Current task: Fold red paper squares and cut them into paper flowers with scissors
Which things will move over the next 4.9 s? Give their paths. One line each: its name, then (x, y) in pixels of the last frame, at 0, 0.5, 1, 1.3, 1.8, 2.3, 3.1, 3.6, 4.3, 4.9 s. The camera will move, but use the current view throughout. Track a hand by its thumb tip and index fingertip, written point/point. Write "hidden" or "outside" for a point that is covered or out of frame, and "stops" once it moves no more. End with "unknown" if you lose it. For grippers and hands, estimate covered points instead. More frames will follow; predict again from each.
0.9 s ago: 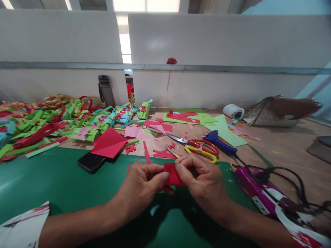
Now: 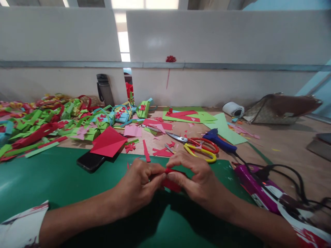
small folded red paper square: (172, 180) (175, 175) (174, 169) (168, 165) (167, 163) (165, 163) (169, 163) (158, 152) (157, 154) (143, 136)
scissors with yellow and red handles: (192, 145) (192, 145) (192, 145) (192, 145) (192, 145) (192, 145) (192, 145) (190, 143) (189, 145) (189, 155)
left hand: (169, 176)/(171, 188) (170, 171)/(170, 175) (173, 169)/(168, 175) (170, 166)/(165, 174) (173, 167)/(169, 175) (170, 165)/(173, 164) (169, 166)/(166, 171) (159, 154)/(154, 158) (158, 156)/(153, 159) (146, 137)/(137, 139)
right hand: (170, 170)/(170, 171) (176, 161)/(177, 170) (177, 157)/(180, 166) (170, 164)/(170, 171) (169, 167)/(176, 181) (171, 169)/(173, 180) (171, 163)/(178, 174) (192, 150)/(190, 144) (194, 148)/(192, 142) (183, 157)/(175, 150)

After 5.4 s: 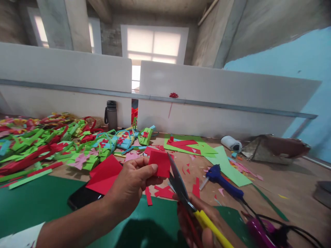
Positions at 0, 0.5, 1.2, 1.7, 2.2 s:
right hand: (188, 217)/(173, 210) (205, 230)/(174, 212) (188, 226)/(171, 209) (191, 220)/(176, 213) (192, 222)/(172, 208)

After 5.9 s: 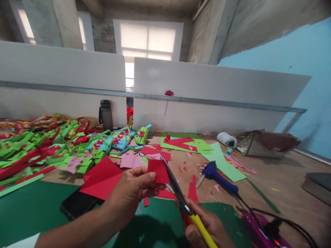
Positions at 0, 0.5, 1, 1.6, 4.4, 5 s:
small folded red paper square: (158, 172) (157, 174) (156, 174) (154, 175) (156, 182) (158, 182)
left hand: (159, 175)/(151, 177) (160, 174)/(154, 178) (158, 177)/(150, 180) (157, 179)/(149, 181) (156, 185)/(154, 189) (158, 185)/(156, 189)

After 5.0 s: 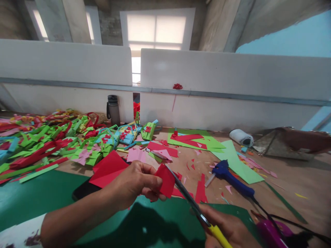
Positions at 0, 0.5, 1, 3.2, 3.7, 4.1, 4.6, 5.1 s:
small folded red paper square: (164, 180) (170, 182) (179, 206) (149, 187) (150, 188) stops
scissors with yellow and red handles: hidden (213, 202) (209, 206) hidden outside (204, 247) stops
left hand: (165, 184)/(162, 187) (172, 184)/(166, 188) (184, 213)/(175, 216) (157, 187)/(150, 188) (158, 189)/(151, 190) (157, 189)/(152, 191) (157, 190)/(152, 192) (157, 191)/(148, 194)

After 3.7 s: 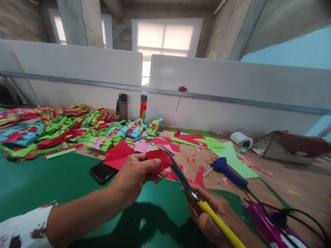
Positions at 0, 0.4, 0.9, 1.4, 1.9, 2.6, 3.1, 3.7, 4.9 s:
small folded red paper square: (159, 161) (159, 161) (159, 161) (159, 161) (159, 162) (158, 162) (161, 168) (161, 169) (148, 176)
scissors with yellow and red handles: (200, 203) (199, 202) (200, 203) (200, 204) (200, 205) (199, 206) (199, 207) (200, 210) (199, 220)
left hand: (166, 161)/(160, 163) (165, 161)/(160, 163) (165, 161)/(161, 163) (165, 162)/(158, 165) (165, 163)/(158, 165) (163, 164)/(156, 164) (167, 170)/(158, 172) (165, 171)/(158, 173) (150, 180)/(151, 185)
right hand: (200, 217)/(183, 202) (196, 216)/(180, 200) (194, 217)/(183, 207) (195, 218)/(183, 203) (195, 221)/(179, 200) (190, 224)/(176, 200) (191, 224)/(178, 201) (194, 231)/(176, 200) (198, 244)/(180, 227)

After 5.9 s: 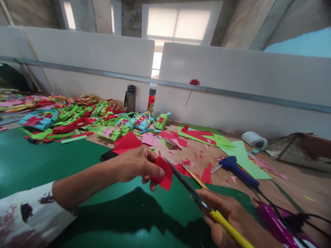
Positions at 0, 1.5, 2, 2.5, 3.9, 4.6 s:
small folded red paper square: (162, 173) (161, 175) (161, 175) (162, 171) (181, 185) (189, 196)
scissors with yellow and red handles: (211, 212) (210, 214) (209, 208) (208, 204) (205, 191) (212, 183)
left hand: (167, 176)/(161, 184) (167, 172)/(157, 179) (167, 172)/(153, 175) (171, 168)/(158, 175) (186, 183)/(187, 183) (193, 187)/(191, 196)
right hand: (199, 229)/(192, 218) (202, 232)/(197, 225) unknown

